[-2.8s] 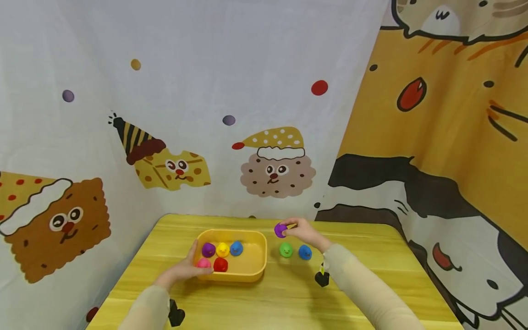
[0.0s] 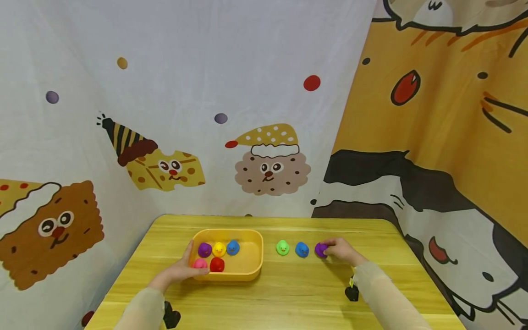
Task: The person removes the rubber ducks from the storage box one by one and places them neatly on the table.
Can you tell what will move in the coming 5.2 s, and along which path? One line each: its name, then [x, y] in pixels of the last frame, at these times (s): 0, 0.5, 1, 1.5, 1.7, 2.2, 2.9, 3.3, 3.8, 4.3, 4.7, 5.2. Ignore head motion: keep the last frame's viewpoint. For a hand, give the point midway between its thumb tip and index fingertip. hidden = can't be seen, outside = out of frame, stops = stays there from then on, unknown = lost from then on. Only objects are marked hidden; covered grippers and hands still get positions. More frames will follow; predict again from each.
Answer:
right hand: [325, 251] [323, 251] [322, 245] [303, 234] [290, 231] [263, 229] [238, 237] [232, 241] [231, 245] stops

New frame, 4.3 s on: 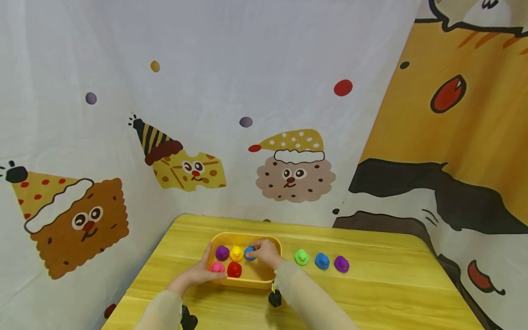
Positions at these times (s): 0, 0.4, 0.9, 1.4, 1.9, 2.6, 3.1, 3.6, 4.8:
blue rubber duck: [250, 253] [250, 253] [250, 253] [250, 251] [250, 248] [257, 249] [272, 243] [289, 239] [330, 242]
right hand: [249, 253] [249, 253] [249, 253] [249, 251] [250, 249] [257, 249] [272, 242] [289, 238] [331, 241]

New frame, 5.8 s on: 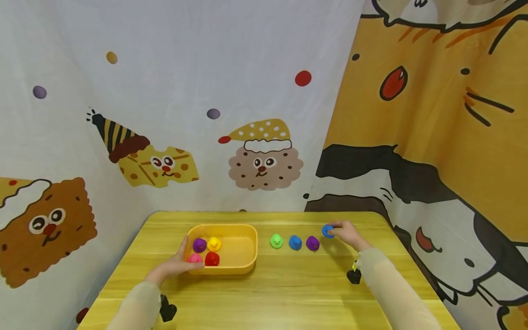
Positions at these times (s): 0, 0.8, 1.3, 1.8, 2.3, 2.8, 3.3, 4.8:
blue rubber duck: [328, 231] [332, 241] stops
right hand: [330, 230] [334, 239] [334, 242] [334, 242] [335, 236] [316, 224] [288, 223] [227, 247]

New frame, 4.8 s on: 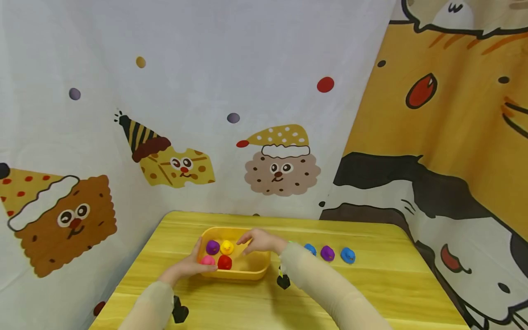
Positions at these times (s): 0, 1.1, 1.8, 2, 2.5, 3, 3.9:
red rubber duck: [224, 263] [224, 263] [224, 263] [224, 262] [224, 255] [230, 247] [237, 246]
right hand: [240, 251] [227, 264] [226, 265] [226, 265] [225, 257] [231, 250] [238, 249]

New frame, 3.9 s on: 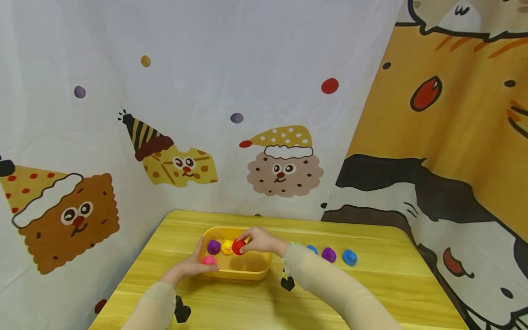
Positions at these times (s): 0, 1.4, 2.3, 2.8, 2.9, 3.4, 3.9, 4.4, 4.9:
red rubber duck: [238, 247] [264, 249] [284, 257] [291, 262] [292, 263] stops
right hand: [239, 249] [265, 251] [285, 259] [292, 264] [293, 265] [294, 269] [295, 271] [294, 270] [293, 255]

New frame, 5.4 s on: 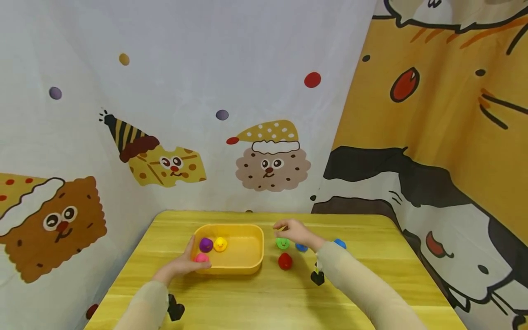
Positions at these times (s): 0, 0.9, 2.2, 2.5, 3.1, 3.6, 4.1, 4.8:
right hand: [274, 233] [238, 234] [219, 244] [218, 245] [219, 247] [222, 250] [222, 247] [228, 243]

